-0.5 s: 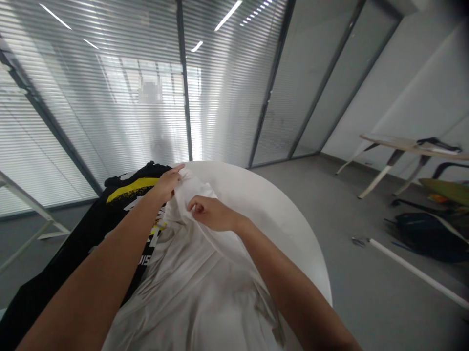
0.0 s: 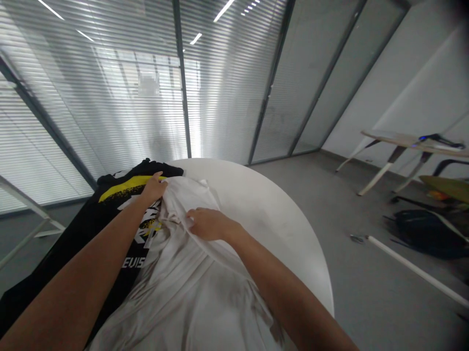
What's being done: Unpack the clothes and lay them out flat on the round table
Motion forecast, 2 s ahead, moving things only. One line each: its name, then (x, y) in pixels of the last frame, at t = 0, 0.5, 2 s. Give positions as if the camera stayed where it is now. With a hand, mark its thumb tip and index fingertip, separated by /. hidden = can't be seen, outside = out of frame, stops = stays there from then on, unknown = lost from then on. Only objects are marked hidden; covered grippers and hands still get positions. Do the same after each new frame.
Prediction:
left hand: (167, 183)/(162, 173) (171, 192)/(173, 183) unknown
right hand: (192, 228)/(187, 220) (192, 220)/(182, 216) (207, 208)/(206, 200)

